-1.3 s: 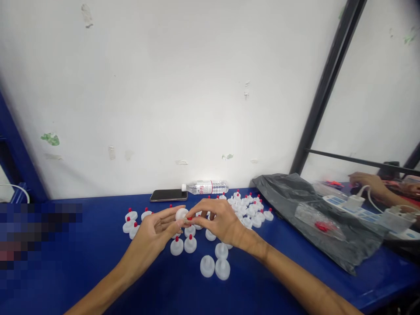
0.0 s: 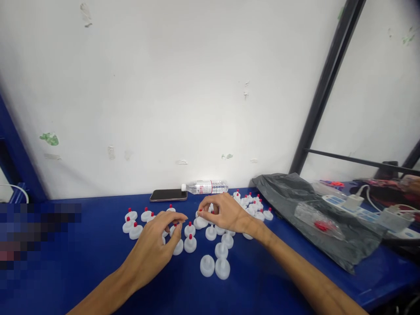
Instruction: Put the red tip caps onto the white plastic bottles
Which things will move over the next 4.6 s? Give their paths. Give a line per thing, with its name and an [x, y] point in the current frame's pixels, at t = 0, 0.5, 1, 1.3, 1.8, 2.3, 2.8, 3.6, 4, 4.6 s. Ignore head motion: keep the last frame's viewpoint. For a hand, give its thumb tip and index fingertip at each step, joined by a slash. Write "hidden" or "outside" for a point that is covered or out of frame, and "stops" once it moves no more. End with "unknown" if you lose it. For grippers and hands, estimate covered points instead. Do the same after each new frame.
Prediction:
white plastic nozzle lid: [201, 221] [196, 232] stops
white plastic nozzle lid: [207, 265] [207, 265] [207, 265] [207, 261] [199, 239] [187, 227] [185, 224] [191, 223] [191, 225] [199, 259]
red tip cap: [201, 211] [195, 226] stops
red tip cap: hidden hidden hidden hidden hidden [199, 216] [194, 224] hidden hidden [199, 252]
left hand: [182, 223]/[187, 220] [182, 226]/[189, 225] [203, 271]/[205, 248] [200, 266]/[206, 257] [193, 246]/[198, 236] [186, 232]/[186, 221] [183, 229]/[184, 220] [187, 230]/[189, 222] [187, 232]/[192, 219] [194, 261]/[202, 253]
right hand: [200, 213]/[199, 214] [196, 227]/[194, 227] [229, 196]/[229, 199] [237, 206]/[233, 207] [234, 203]/[232, 207] [201, 219]/[200, 212] [196, 228]/[194, 221] [191, 223]/[180, 214] [190, 228]/[181, 214] [211, 199]/[215, 206]

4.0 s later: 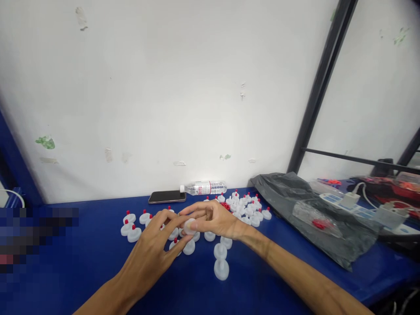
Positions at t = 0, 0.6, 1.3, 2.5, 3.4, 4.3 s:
white plastic nozzle lid: [190, 227] [198, 260] [194, 255] stops
white plastic nozzle lid: [209, 235] [209, 235] [197, 233] [185, 230] stops
left hand: [186, 233]/[190, 221] [194, 263]/[201, 254] [191, 245]/[197, 226] [187, 234]/[193, 223] [186, 235]/[193, 225] [184, 233]/[190, 219]
right hand: [189, 229]/[179, 215] [209, 200]/[214, 206] [201, 233]/[199, 230] [229, 205]/[226, 207] [226, 208]/[224, 208] [222, 197]/[221, 197]

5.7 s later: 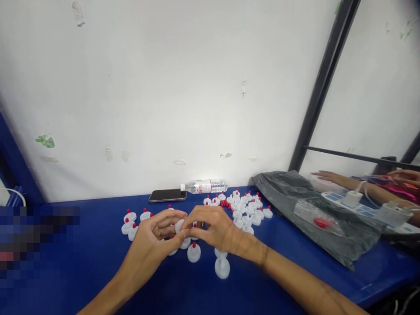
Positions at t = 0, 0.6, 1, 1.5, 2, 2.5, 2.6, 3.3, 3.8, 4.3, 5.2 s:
white plastic nozzle lid: [180, 227] [181, 230] [200, 218] [206, 238] stops
white plastic nozzle lid: [219, 227] [219, 227] [219, 227] [219, 227] [219, 227] [219, 227] [219, 227] [219, 227] [217, 229] [215, 231] [187, 233]
red tip cap: hidden hidden [201, 209] [207, 231] stops
red tip cap: hidden hidden hidden hidden hidden hidden hidden [218, 218] [217, 220] [215, 222] [190, 223]
left hand: [190, 227]/[185, 215] [191, 231]/[188, 219] [178, 219]/[181, 211] [181, 227]/[185, 213] [181, 231]/[175, 198] [179, 232]/[184, 208] [178, 231]/[184, 209] [187, 234]/[191, 235] [185, 234]/[189, 236] [184, 234]/[189, 238] [192, 239]/[189, 216]
right hand: [182, 235]/[182, 231] [182, 237]/[181, 236] [198, 215]/[200, 213] [213, 193]/[222, 202] [229, 201]/[232, 201] [232, 205]/[231, 206] [232, 205]/[231, 206] [219, 219]/[216, 218] [219, 220]/[215, 221] [215, 229]/[213, 223] [190, 230]/[191, 222]

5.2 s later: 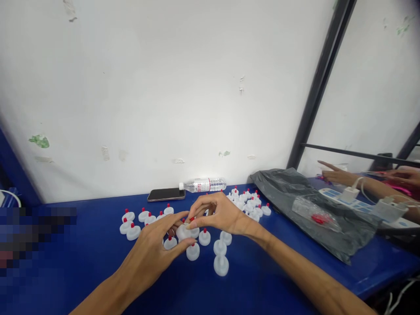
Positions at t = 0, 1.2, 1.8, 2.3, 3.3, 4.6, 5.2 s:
white plastic nozzle lid: [185, 232] [180, 223] [179, 219] [177, 229] [210, 226] stops
white plastic nozzle lid: [226, 237] [226, 237] [226, 237] [226, 237] [226, 237] [185, 225] [186, 226]
red tip cap: [188, 221] [184, 215] [188, 224] [197, 222] [210, 219] stops
left hand: [191, 237]/[188, 215] [186, 225]/[182, 208] [187, 223]/[187, 209] [185, 232]/[187, 223] [178, 225]/[186, 223] [187, 231]/[189, 214] [187, 232]/[190, 217]
right hand: [189, 229]/[190, 220] [187, 220]/[185, 216] [184, 225]/[181, 224] [179, 239]/[175, 239] [217, 222]/[220, 220] [230, 210]/[234, 206] [232, 205]/[232, 205]

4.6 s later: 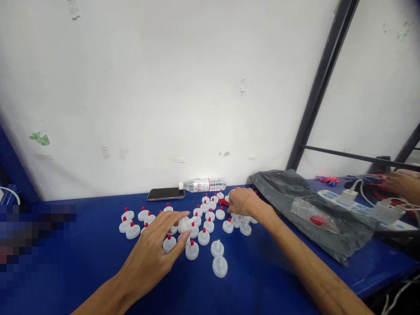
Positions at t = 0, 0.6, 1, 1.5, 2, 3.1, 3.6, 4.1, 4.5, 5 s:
white plastic nozzle lid: [185, 225] [185, 226] [186, 227] [182, 222] [185, 225] [183, 224] [177, 221] [179, 222] [176, 219] [171, 216]
red tip cap: hidden hidden hidden [206, 212] [195, 223] [191, 225] [201, 262] [193, 261] [191, 262] [185, 220]
left hand: [186, 231]/[189, 214] [186, 232]/[190, 216] [186, 233]/[191, 219] [182, 227]/[187, 212] [183, 229]/[190, 214] [187, 219]/[190, 211] [184, 214]/[183, 211] [186, 216]/[184, 213] [185, 218]/[184, 211] [185, 216]/[182, 205]
right hand: [230, 211]/[233, 206] [231, 205]/[231, 206] [229, 207]/[229, 207] [207, 212]/[207, 213] [197, 223]/[197, 224] [189, 218]/[189, 227] [196, 244]/[197, 243] [198, 262]/[194, 264] [193, 263]/[192, 265] [188, 225]/[185, 219]

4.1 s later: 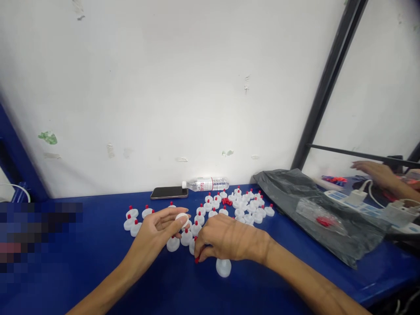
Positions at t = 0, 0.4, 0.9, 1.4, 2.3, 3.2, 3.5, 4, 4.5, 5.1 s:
white plastic nozzle lid: [182, 220] [180, 218] [175, 214] [178, 216] [182, 218] [184, 224] [182, 223] [183, 227] [222, 226] [222, 230]
red tip cap: [197, 260] [195, 261] [189, 219] [189, 218] hidden hidden hidden hidden [219, 219] [221, 222]
left hand: [190, 215]/[188, 212] [189, 217]/[187, 209] [189, 215]/[186, 204] [188, 216]/[190, 204] [190, 223]/[186, 205] [195, 232]/[194, 211] [192, 226]/[191, 209] [194, 232]/[196, 214] [181, 217]/[187, 210] [184, 223]/[190, 219]
right hand: [201, 261]/[197, 263] [197, 262]/[195, 264] [191, 224]/[188, 218] [190, 223]/[189, 215] [189, 220]/[184, 222] [195, 234]/[183, 237] [197, 236]/[177, 234] [185, 242]/[177, 240] [219, 224]/[219, 223] [219, 247]/[217, 245]

